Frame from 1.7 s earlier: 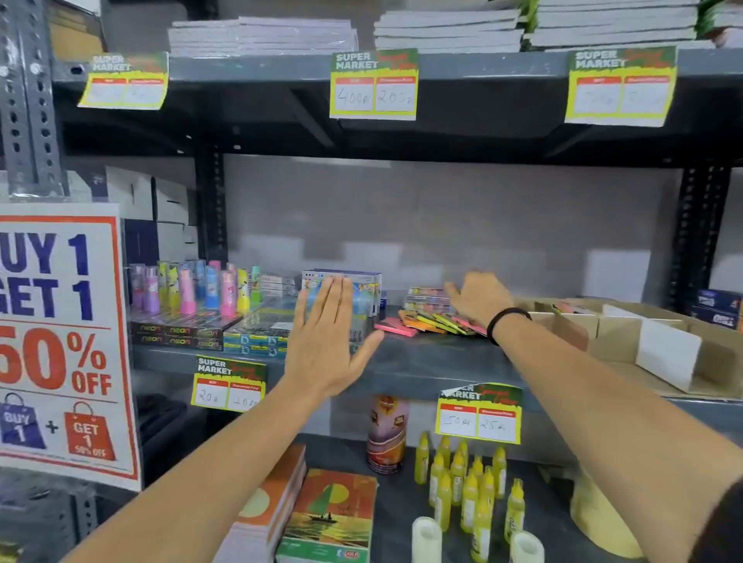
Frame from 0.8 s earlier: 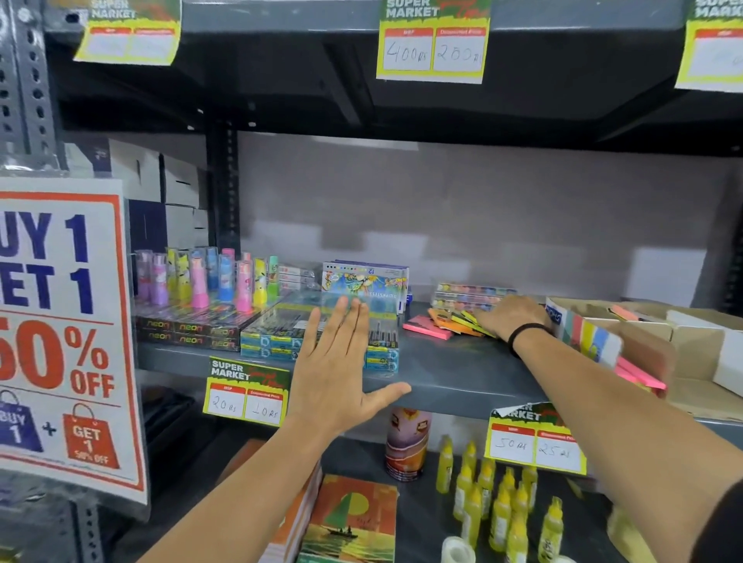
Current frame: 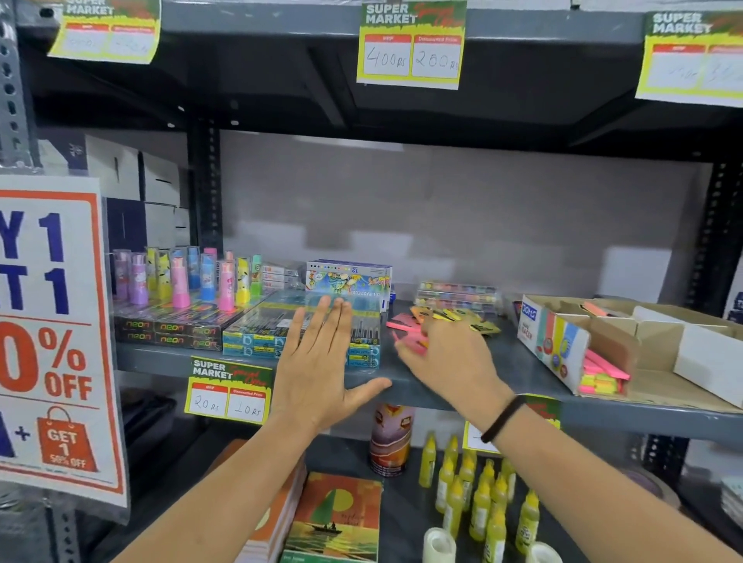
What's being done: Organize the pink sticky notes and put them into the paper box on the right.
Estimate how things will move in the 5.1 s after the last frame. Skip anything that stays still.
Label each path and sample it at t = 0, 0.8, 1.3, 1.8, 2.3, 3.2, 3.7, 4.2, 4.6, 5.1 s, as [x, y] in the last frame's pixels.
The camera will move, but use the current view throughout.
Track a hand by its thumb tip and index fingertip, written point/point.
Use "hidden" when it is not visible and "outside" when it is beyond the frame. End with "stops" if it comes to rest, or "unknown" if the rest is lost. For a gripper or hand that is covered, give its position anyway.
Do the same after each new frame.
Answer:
pink sticky notes: [410, 337] [420, 358] stops
yellow sticky notes: [467, 319] [465, 320] [464, 321] [461, 318] [474, 353] stops
orange sticky notes: [427, 315] [427, 315] [427, 315] [427, 315] [427, 315] [427, 315] [427, 315] [428, 319] [416, 316] [409, 318]
right hand: [403, 334]/[428, 345] [427, 298]/[443, 296] [453, 306]/[464, 318] [440, 298]/[479, 309] [455, 349]/[490, 348] [411, 346]/[422, 343] [447, 310]/[470, 310] [414, 312]/[427, 306] [395, 308]/[416, 307] [409, 296]/[434, 295]

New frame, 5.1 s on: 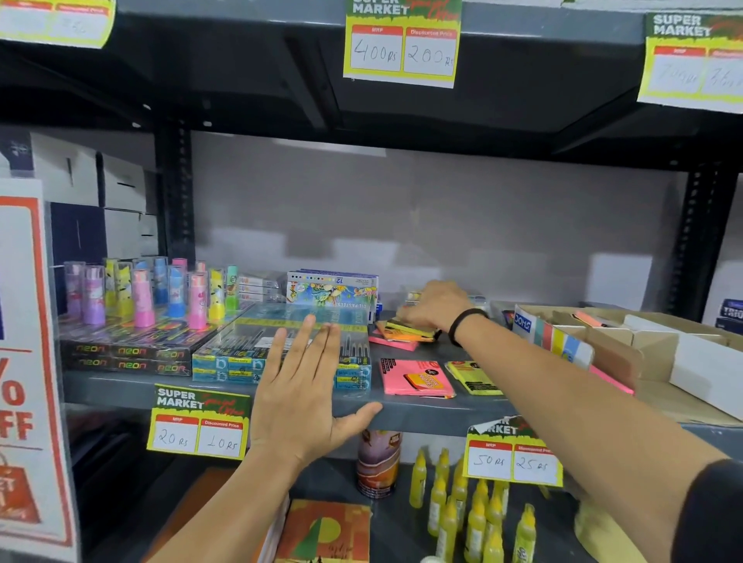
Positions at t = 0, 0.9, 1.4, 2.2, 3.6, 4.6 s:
right hand: [398, 308]/[424, 306] [448, 330]/[476, 339] [390, 323]/[413, 322] [398, 313]/[420, 321] [407, 323]/[443, 325] [408, 318]/[438, 312]

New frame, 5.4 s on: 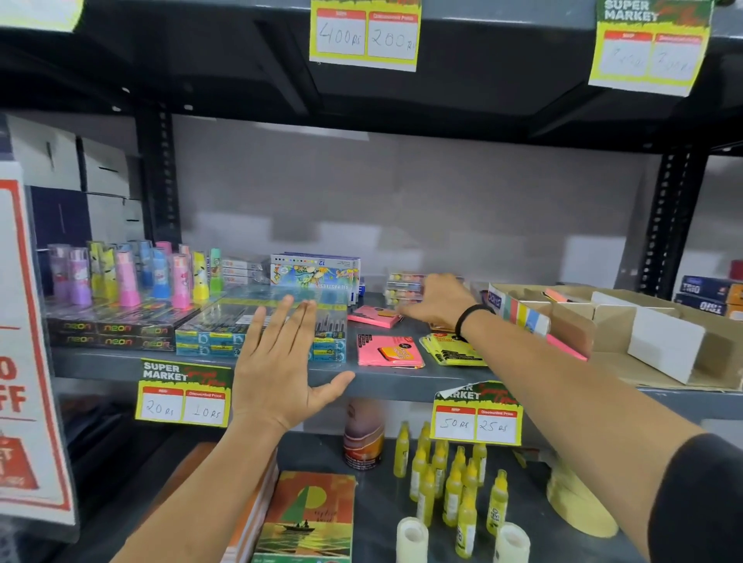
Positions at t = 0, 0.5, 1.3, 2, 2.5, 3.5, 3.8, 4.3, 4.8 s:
pink sticky notes: [389, 352] [389, 352] [388, 347] [377, 346] [373, 345] [517, 290] [647, 295] [623, 367] [640, 374]
left hand: [347, 359]/[302, 311] [347, 357]/[305, 311] [345, 359]/[303, 308] [353, 370]/[304, 308] [353, 371]/[304, 310] [467, 374]/[401, 294] [467, 382]/[406, 303] [467, 383]/[407, 306] [467, 393]/[407, 308]
right hand: [394, 307]/[418, 303] [368, 323]/[378, 304] [393, 350]/[388, 324] [355, 348]/[393, 330] [352, 350]/[393, 336] [491, 300]/[509, 295] [614, 293]/[636, 289] [590, 363]/[611, 362] [610, 338]/[625, 343]

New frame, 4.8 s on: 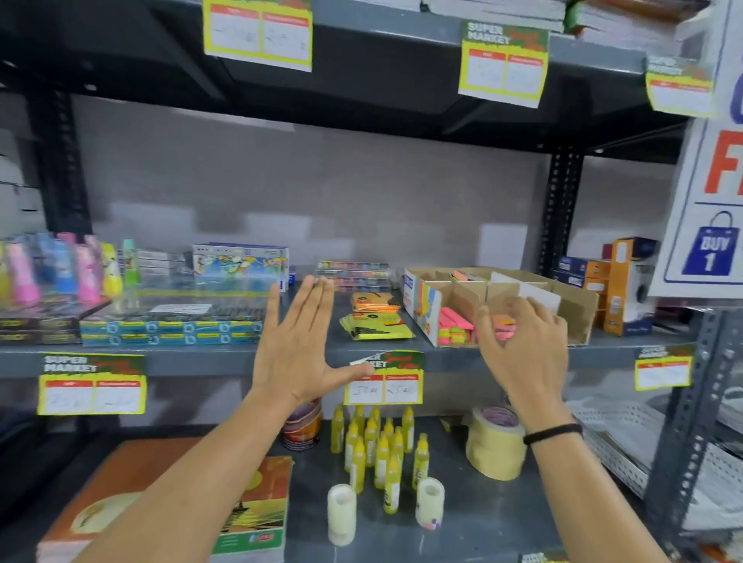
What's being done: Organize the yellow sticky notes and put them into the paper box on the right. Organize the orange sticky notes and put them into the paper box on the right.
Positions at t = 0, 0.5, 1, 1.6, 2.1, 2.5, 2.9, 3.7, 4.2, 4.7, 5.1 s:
yellow sticky notes: [376, 327] [359, 325] [349, 320] [350, 318] [443, 246] [507, 292] [497, 319] [503, 322] stops
orange sticky notes: [375, 303] [375, 303] [375, 303] [375, 303] [375, 303] [375, 303] [375, 303] [375, 303] [356, 299] stops
left hand: [373, 361]/[323, 290] [343, 367]/[291, 291] [342, 364]/[291, 293] [354, 354]/[299, 291] [421, 352]/[367, 278] [428, 368]/[380, 296] [426, 375]/[382, 302] [389, 337]/[348, 263] [377, 352]/[330, 281] [372, 346]/[315, 302] [374, 348]/[319, 338]
right hand: [485, 307]/[500, 311] [343, 324]/[390, 302] [338, 323]/[373, 314] [339, 319]/[363, 312] [432, 250]/[455, 249] [492, 292]/[516, 296] [471, 317]/[499, 329] [374, 270]/[398, 273] [347, 301]/[374, 299] [351, 296]/[375, 299] [346, 303]/[371, 297]

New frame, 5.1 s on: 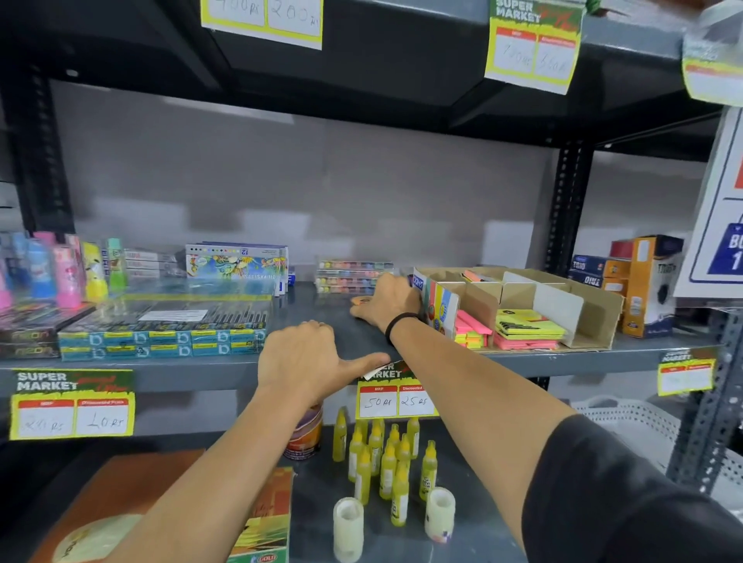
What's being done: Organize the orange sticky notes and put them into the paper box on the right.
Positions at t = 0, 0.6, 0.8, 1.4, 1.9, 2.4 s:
orange sticky notes: [365, 302] [401, 240] [482, 238] [524, 313] stops
left hand: [388, 357]/[325, 346] [388, 358]/[326, 340] [386, 353]/[337, 299] [383, 393]/[323, 312] stops
right hand: [352, 306]/[378, 299] [388, 255]/[411, 238] [463, 248]/[492, 242] [500, 311]/[533, 307] [506, 333]/[535, 303] [505, 364]/[543, 315]

